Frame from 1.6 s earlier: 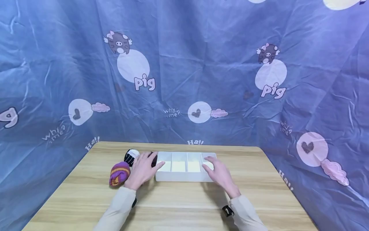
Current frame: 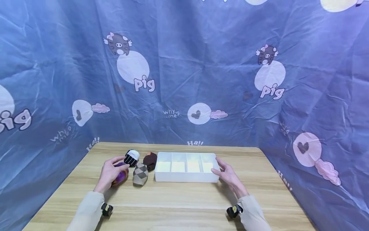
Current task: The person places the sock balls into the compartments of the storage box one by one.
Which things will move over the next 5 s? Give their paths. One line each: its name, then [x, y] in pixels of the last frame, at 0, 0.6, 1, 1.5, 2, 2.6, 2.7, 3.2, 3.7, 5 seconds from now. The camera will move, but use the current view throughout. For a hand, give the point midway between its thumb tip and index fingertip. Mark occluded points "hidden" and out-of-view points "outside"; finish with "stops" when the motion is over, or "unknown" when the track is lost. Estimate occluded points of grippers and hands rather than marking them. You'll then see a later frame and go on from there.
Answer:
purple sock ball with orange stripes: [120, 175] [122, 174] [122, 175] [122, 175] [123, 165] [132, 158] [134, 157] [143, 154] [157, 156] [164, 161]
left hand: [128, 163] [126, 168] [127, 171] [126, 172] [125, 162] [133, 153] [135, 152] [146, 149] [159, 153] [170, 159]

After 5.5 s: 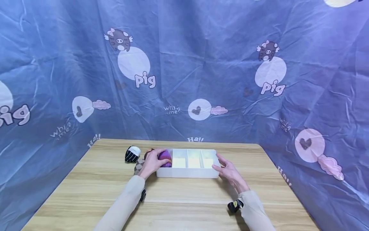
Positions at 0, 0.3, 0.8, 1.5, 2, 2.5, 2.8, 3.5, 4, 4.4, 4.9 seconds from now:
beige argyle sock ball: [139, 167] [139, 167] [139, 167] [139, 167] [142, 171] [142, 170] [143, 166] [149, 155] [162, 153] [171, 154] [177, 154]
left hand: [170, 156] [166, 153] [154, 154] [144, 160] [146, 167] [147, 168] [146, 163] [152, 155] [164, 152] [174, 152] [182, 153]

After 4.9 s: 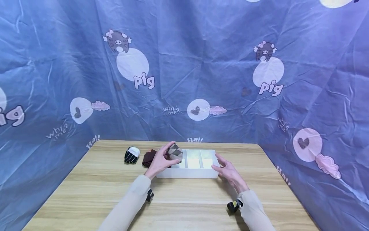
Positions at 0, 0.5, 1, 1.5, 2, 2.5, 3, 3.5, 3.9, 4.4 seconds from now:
beige argyle sock ball: [175, 153] [179, 157] stops
left hand: [180, 152] [184, 156] [184, 160] [182, 159] [180, 157] [167, 153] [156, 152] [146, 152] [138, 151] [132, 150]

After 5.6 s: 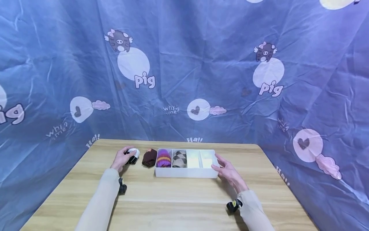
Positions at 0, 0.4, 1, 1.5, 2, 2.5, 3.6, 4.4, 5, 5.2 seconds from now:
black and white striped sock ball: [133, 156] [133, 158] [133, 151] [144, 145] [158, 145] [168, 148] [186, 153] [189, 156] [191, 158] [191, 159]
left hand: [136, 150] [138, 155] [135, 147] [144, 142] [159, 140] [171, 144] [191, 152] [195, 155] [196, 156] [197, 156]

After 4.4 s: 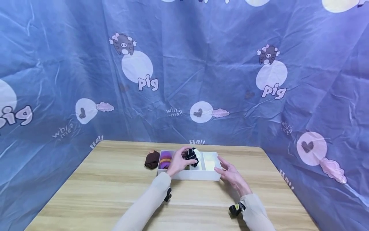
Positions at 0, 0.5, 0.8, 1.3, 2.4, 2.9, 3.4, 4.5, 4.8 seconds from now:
left hand: [198, 156] [199, 156] [200, 157] [199, 157] [197, 158] [196, 156] [187, 155] [157, 151] [154, 154]

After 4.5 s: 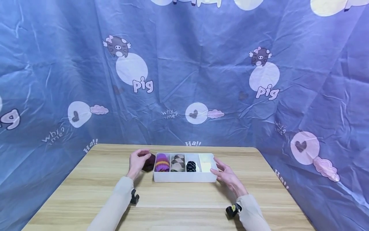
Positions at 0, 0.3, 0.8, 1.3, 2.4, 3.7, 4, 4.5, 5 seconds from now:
dark brown sock ball: [149, 162] [149, 162] [148, 162] [148, 163] [155, 151] [189, 154] [193, 155] [199, 157] [204, 160]
left hand: [152, 154] [150, 156] [152, 159] [152, 161] [158, 146] [194, 152] [197, 154] [205, 157] [210, 160]

